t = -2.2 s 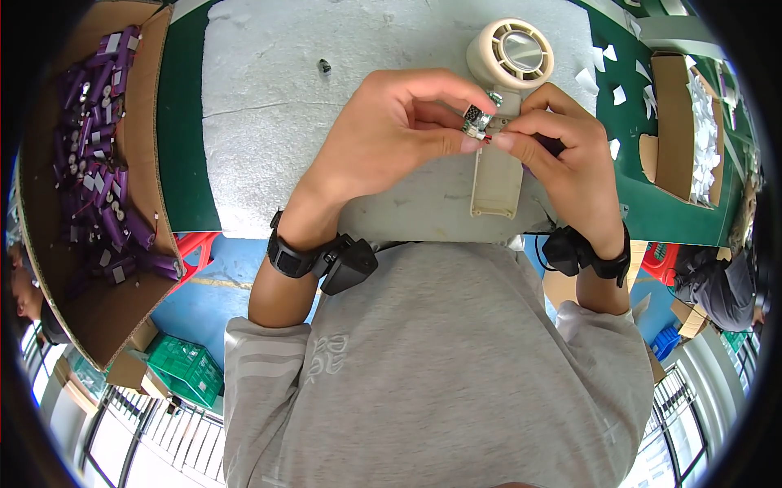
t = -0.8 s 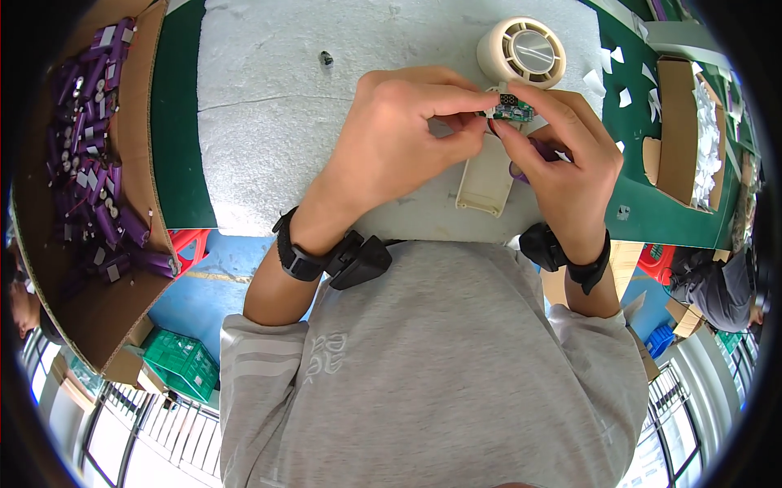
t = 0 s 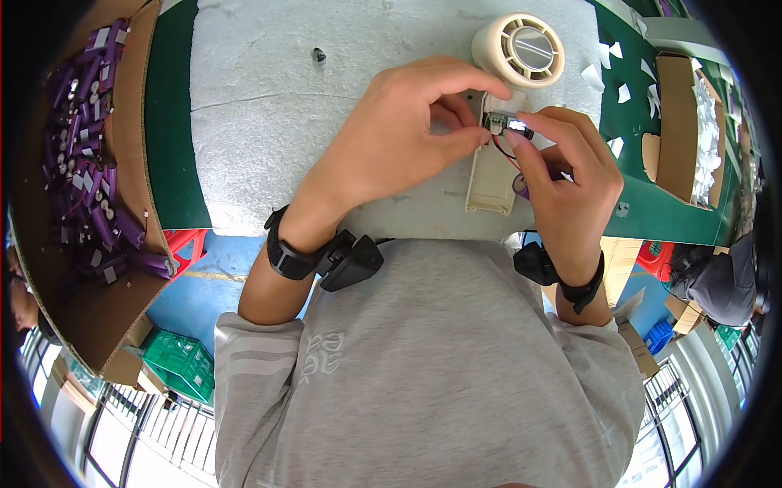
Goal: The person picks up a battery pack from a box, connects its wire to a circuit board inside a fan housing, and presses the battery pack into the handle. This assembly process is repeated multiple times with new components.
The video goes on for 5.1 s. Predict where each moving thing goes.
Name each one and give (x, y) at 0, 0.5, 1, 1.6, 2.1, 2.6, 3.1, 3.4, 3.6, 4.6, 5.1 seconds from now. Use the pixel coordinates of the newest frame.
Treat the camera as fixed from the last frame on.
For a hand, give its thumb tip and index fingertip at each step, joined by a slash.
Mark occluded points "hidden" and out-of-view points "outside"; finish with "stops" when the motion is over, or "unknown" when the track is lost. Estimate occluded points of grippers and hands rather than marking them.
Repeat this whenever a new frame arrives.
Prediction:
cream handheld fan housing: (506, 104) (506, 103) (500, 97) (484, 79) (515, 74) (519, 77) (510, 72) (503, 67) (500, 69) (494, 76) (489, 75)
small green circuit board: (506, 124) (507, 119) (501, 104) (485, 92) (509, 95) (509, 93) (502, 86) (496, 83) (494, 86) (491, 98) (490, 95)
purple battery pack: (535, 181) (539, 169) (544, 159) (543, 125) (566, 132) (568, 131) (568, 122) (555, 126) (554, 181) (501, 162) (501, 151)
white adhesive backing paper: hidden hidden hidden (554, 126) (580, 128) (584, 127) hidden hidden hidden hidden hidden
left hand: (474, 131)/(505, 95) (475, 123)/(507, 94) (469, 114)/(500, 92) (466, 114)/(496, 86) (493, 118)/(526, 84) (489, 114)/(521, 84) (475, 113)/(504, 81) (472, 105)/(502, 72) (474, 109)/(503, 73) (465, 109)/(499, 80) (474, 111)/(497, 84)
right hand: (513, 137)/(521, 112) (513, 129)/(520, 105) (515, 111)/(520, 90) (558, 128)/(559, 112) (582, 155)/(591, 143) (589, 152)/(598, 145) (647, 99)/(665, 74) (554, 146)/(548, 90) (552, 223)/(520, 131) (505, 204)/(500, 139) (512, 190)/(505, 149)

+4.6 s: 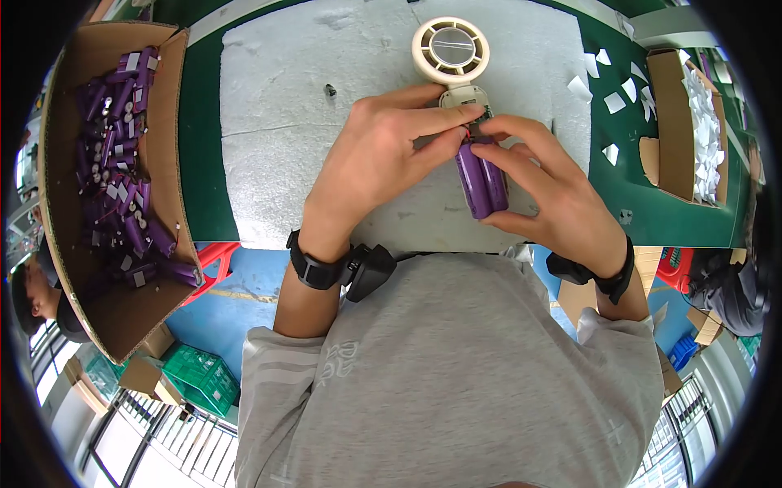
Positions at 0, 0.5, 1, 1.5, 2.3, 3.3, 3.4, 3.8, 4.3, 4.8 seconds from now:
cream handheld fan housing: (464, 105) (458, 106) (452, 84) (435, 66) hidden outside stops
purple battery pack: (481, 178) (481, 168) (472, 145) (451, 125) hidden outside stops
cream handheld fan housing: hidden hidden hidden hidden outside (422, 109) stops
purple battery pack: hidden hidden hidden hidden (139, 76) (419, 202) (466, 200) (481, 213) (510, 201) (505, 142)
small green circuit board: hidden hidden hidden hidden hidden hidden hidden (375, 148) (394, 143) (405, 140)
left hand: (451, 135)/(476, 107) (458, 137)/(475, 110) (459, 148)/(472, 94) (415, 162)/(410, 85) (141, 85)/(134, 77) (385, 177)/(364, 159) (400, 181)/(375, 170) (417, 205)/(390, 195) (436, 197)/(415, 184) (424, 155)/(411, 126)
right hand: (495, 216)/(478, 158) (502, 204)/(487, 167) (489, 190)/(472, 124) (485, 155)/(468, 87) unknown

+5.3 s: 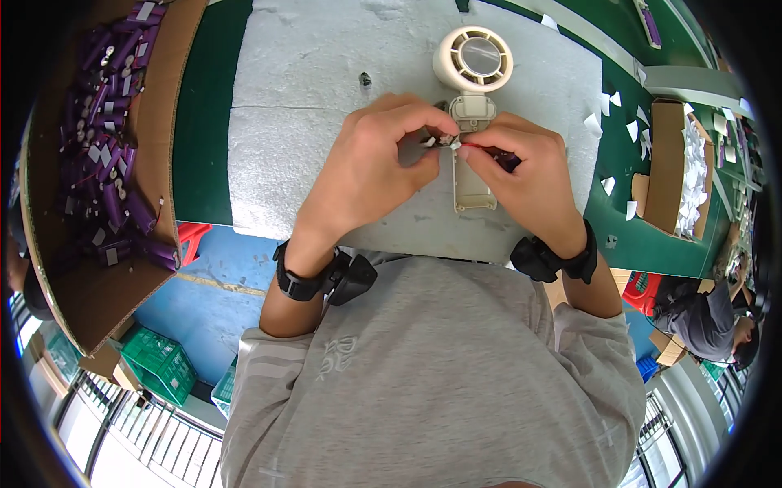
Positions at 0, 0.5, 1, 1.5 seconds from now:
small green circuit board: (440, 140) (440, 129) (455, 127) (469, 121)
left hand: (431, 152)/(449, 129) (434, 149)/(455, 127) (438, 152)/(454, 122) (443, 138)/(470, 105)
right hand: (466, 149)/(466, 139) (470, 153)/(468, 144) (467, 152)/(468, 146) (478, 130)/(481, 110)

